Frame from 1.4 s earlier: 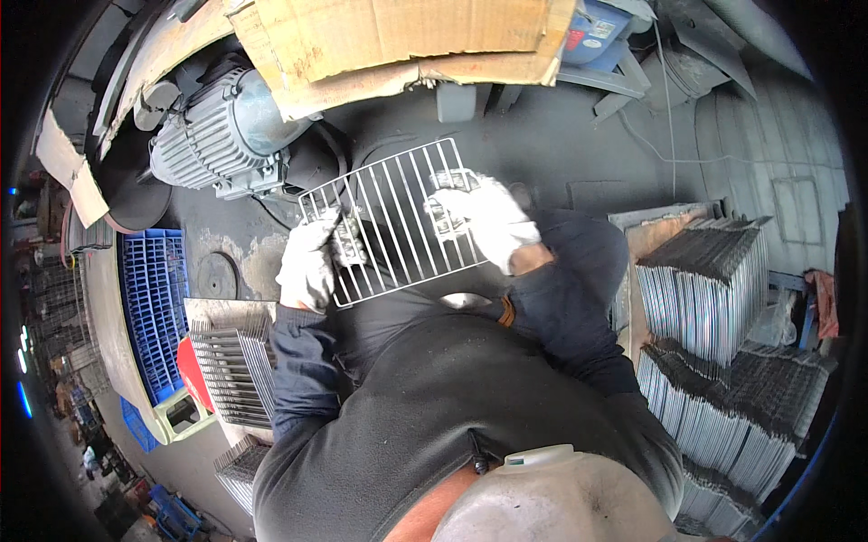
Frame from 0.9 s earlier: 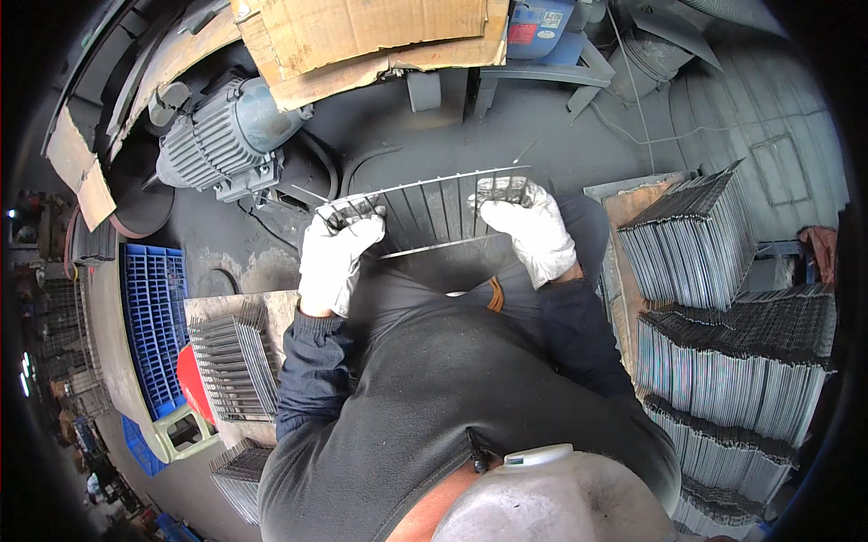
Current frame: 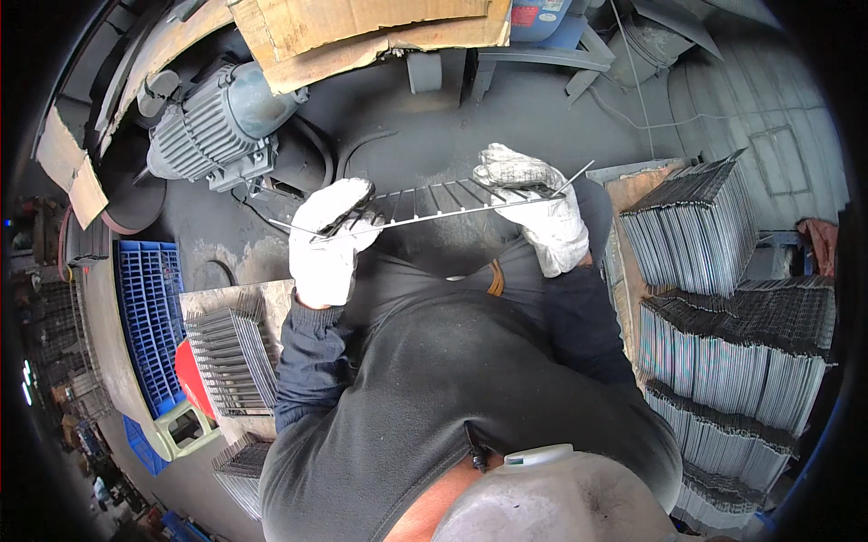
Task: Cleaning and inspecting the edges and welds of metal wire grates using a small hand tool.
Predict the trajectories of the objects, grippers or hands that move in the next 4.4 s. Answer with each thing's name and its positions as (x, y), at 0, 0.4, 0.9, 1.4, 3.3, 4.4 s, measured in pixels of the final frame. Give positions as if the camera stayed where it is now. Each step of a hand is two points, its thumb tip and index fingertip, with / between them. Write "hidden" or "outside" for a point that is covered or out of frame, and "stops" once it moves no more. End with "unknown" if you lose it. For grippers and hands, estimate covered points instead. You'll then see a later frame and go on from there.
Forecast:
metal wire grate: (429, 202) (433, 195) (458, 131) (424, 130) (483, 136) (463, 127)
left hand: (350, 220)/(350, 186) (346, 206)/(349, 175) (420, 132)/(410, 132) (390, 123)/(387, 125) (459, 223)/(459, 220) (424, 131)/(415, 130)
right hand: (496, 201)/(493, 160) (496, 195)/(491, 172) (499, 112)/(494, 106) (464, 111)/(463, 108) (498, 179)/(493, 151) (499, 112)/(495, 112)

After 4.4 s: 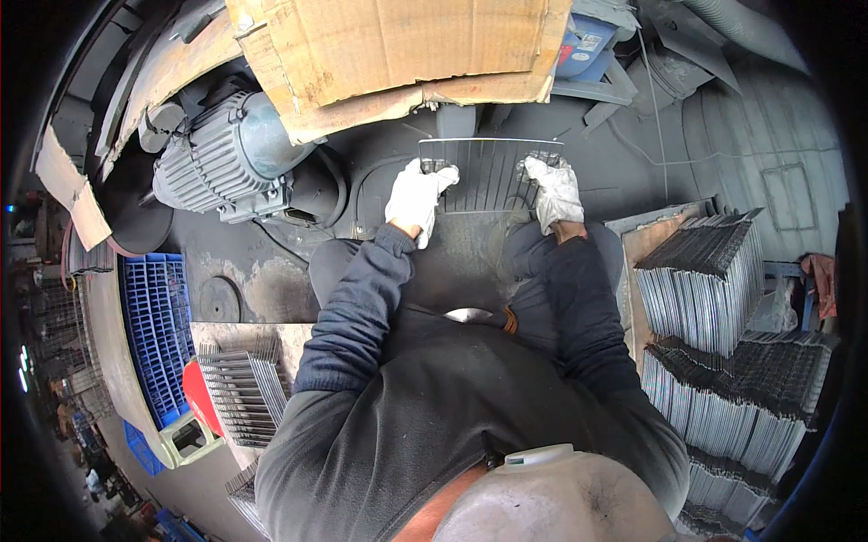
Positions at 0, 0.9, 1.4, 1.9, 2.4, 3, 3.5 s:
metal wire grate: (488, 175) (426, 192) (472, 221) (469, 182) (424, 179) (491, 229) (797, 251)
left hand: (449, 177)/(439, 173) (389, 191)/(384, 197) (420, 202)/(430, 209) (413, 175)/(433, 175) (372, 176)/(391, 175) (439, 241)/(451, 219) (206, 349)/(200, 332)
right hand: (526, 161)/(522, 160) (464, 168)/(464, 165) (524, 203)/(511, 196) (524, 157)/(509, 157) (514, 147)/(500, 147) (565, 219)/(552, 190) (792, 311)/(808, 302)

